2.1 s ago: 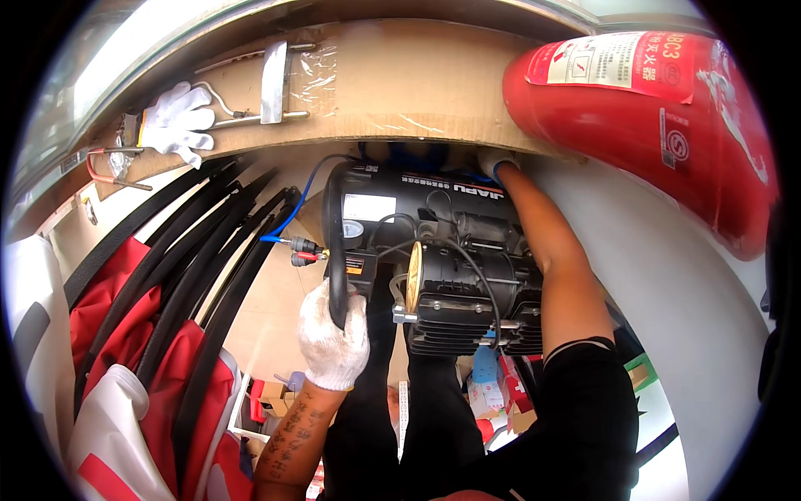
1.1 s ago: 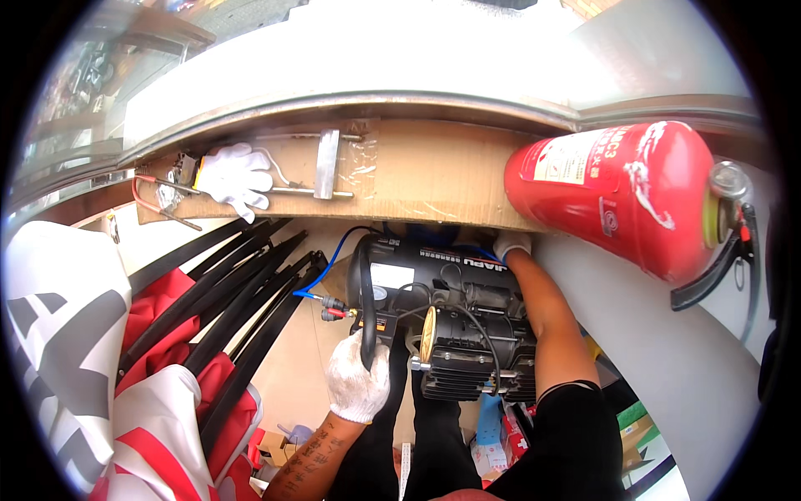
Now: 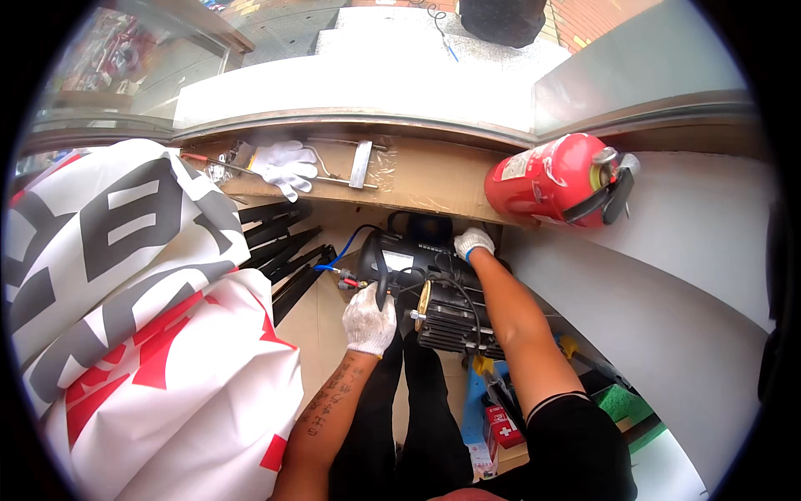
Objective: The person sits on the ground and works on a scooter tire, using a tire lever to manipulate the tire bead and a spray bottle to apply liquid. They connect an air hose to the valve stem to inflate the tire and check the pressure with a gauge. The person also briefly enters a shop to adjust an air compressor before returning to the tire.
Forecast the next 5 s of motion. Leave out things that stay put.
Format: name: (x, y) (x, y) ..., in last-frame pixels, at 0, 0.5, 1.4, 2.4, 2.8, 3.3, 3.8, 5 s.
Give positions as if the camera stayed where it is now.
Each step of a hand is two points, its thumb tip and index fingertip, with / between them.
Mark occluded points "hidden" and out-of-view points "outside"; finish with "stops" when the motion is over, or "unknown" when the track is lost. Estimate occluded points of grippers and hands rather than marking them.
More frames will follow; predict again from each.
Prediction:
left hand: (389, 298)/(378, 286) (380, 342)/(356, 315) (181, 419)/(184, 408) (101, 288)/(107, 288) (85, 188)/(89, 192) (105, 98)/(111, 109) (134, 53)/(137, 60) (191, 7)/(191, 9)
right hand: (460, 240)/(465, 238) (398, 338)/(401, 326) (282, 420)/(293, 413) (80, 204)/(90, 202) (113, 103)/(121, 104) (157, 30)/(163, 33) (168, 9)/(175, 10) outside

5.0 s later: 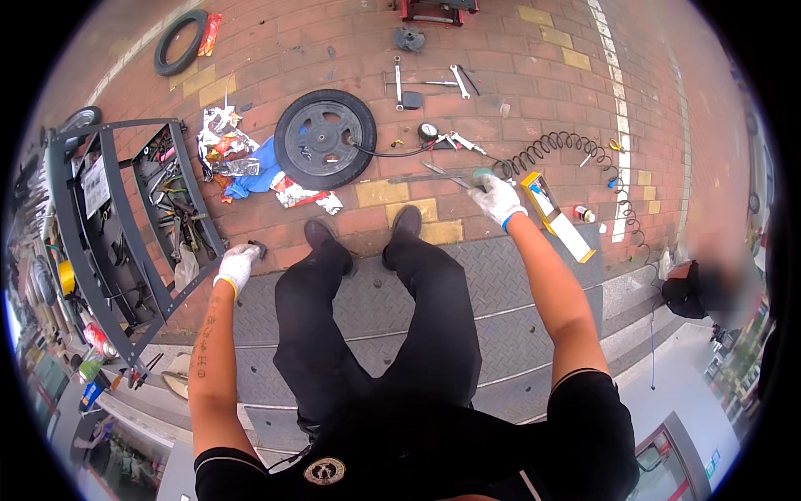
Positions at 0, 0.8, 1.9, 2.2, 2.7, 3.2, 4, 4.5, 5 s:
left hand: (256, 251)/(257, 251) (289, 147)/(284, 148) (280, 143)/(287, 143) stops
right hand: (470, 192)/(475, 185) (464, 155)/(471, 140) (457, 158)/(465, 139) (454, 165)/(461, 141) (458, 157)/(461, 139) stops

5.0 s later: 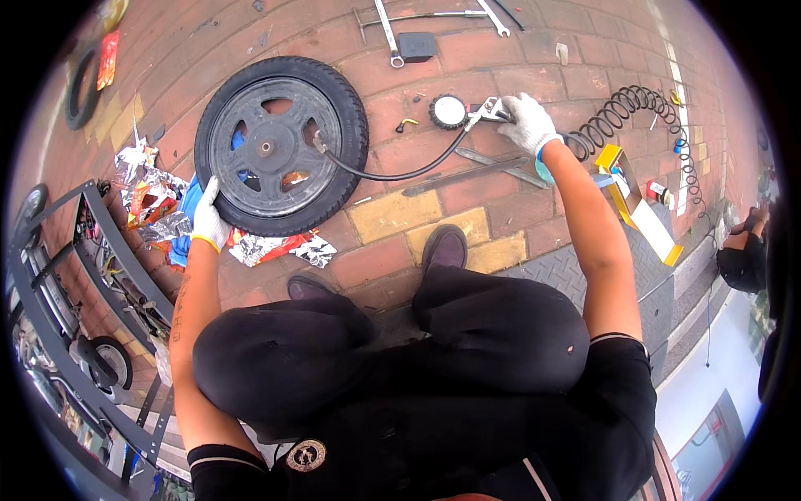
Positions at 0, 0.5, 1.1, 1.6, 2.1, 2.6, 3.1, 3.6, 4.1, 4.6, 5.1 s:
scooter wheel with black tire: (279, 147) (282, 144) (282, 144) (282, 144) (285, 142) (286, 143) (285, 144) (275, 147) (293, 161) (298, 171) (305, 177)
left hand: (215, 178)/(228, 172) (216, 179)/(227, 174) (216, 178)/(228, 173) (217, 176)/(231, 171) (216, 178)/(230, 173) (220, 177)/(229, 172) (219, 177)/(230, 173) (200, 172)/(218, 168) (209, 190)/(228, 184) (213, 204)/(237, 192) unknown
right hand: (504, 128)/(505, 105) (506, 128)/(506, 100) (505, 127)/(506, 102) (506, 128)/(507, 103) (480, 116)/(484, 86) (319, 136)/(342, 158) (352, 202)/(376, 204) (356, 116)/(353, 127) (358, 137)/(361, 142) (350, 178)/(344, 151) (335, 195)/(330, 157)

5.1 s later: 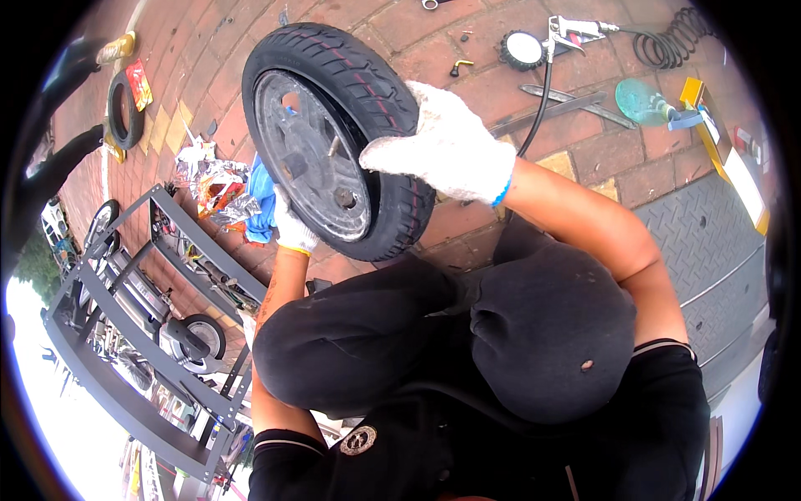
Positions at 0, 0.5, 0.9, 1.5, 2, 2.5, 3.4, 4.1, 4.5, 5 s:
scooter wheel with black tire: (335, 143) (335, 143) (335, 137) (279, 186) (293, 162) (285, 164) (291, 152) (299, 151) (298, 152) (298, 158)
tire inflator gun with gauge and hose: (554, 35) (554, 35) (554, 35) (554, 35) (554, 35) (556, 35) (528, 38) (521, 44) (509, 47) (497, 49)
right hand: (370, 157)/(363, 117) (369, 164)/(369, 120) (371, 158)/(378, 109) (325, 152)/(310, 141) (450, 115)/(442, 102) (484, 195)/(461, 186) (394, 166)/(373, 145) (368, 171)/(360, 148) (358, 173)/(344, 152) (341, 176)/(331, 158)

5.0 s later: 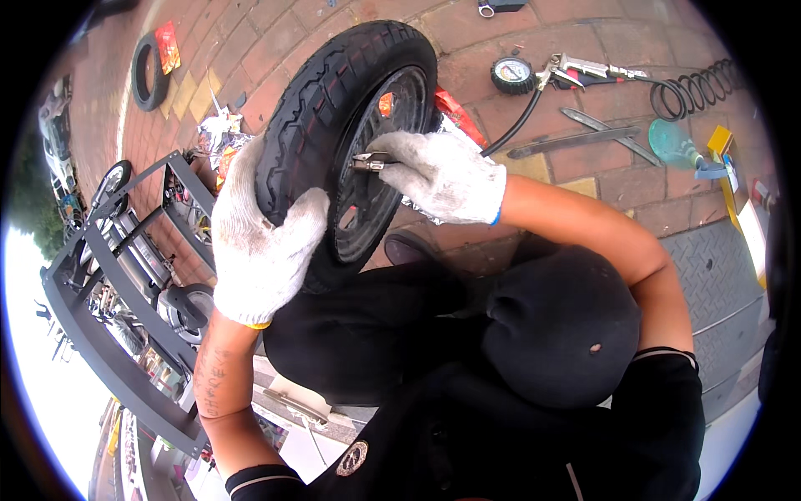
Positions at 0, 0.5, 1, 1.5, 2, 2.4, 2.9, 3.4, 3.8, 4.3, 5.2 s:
tire inflator gun with gauge and hose: (548, 71) (542, 72) (539, 68) (538, 69) (532, 68) (546, 70) stops
left hand: (309, 195)/(263, 141) (306, 194)/(260, 141) (307, 196)/(257, 141) (311, 195)/(266, 136) (308, 194)/(262, 136) (308, 192)/(259, 135) (307, 193)/(263, 136) (301, 192)/(260, 139) (304, 193)/(257, 139) (306, 193)/(258, 139) (322, 196)/(248, 116)
right hand: (383, 173)/(374, 153) (378, 174)/(369, 156) (383, 176)/(375, 146) (382, 178)/(368, 151) (368, 177)/(353, 161) (369, 171)/(360, 152) (584, 93)/(577, 55) (591, 81)/(578, 55) (588, 81)/(576, 55) (588, 84)/(576, 55) (587, 97)/(576, 54)

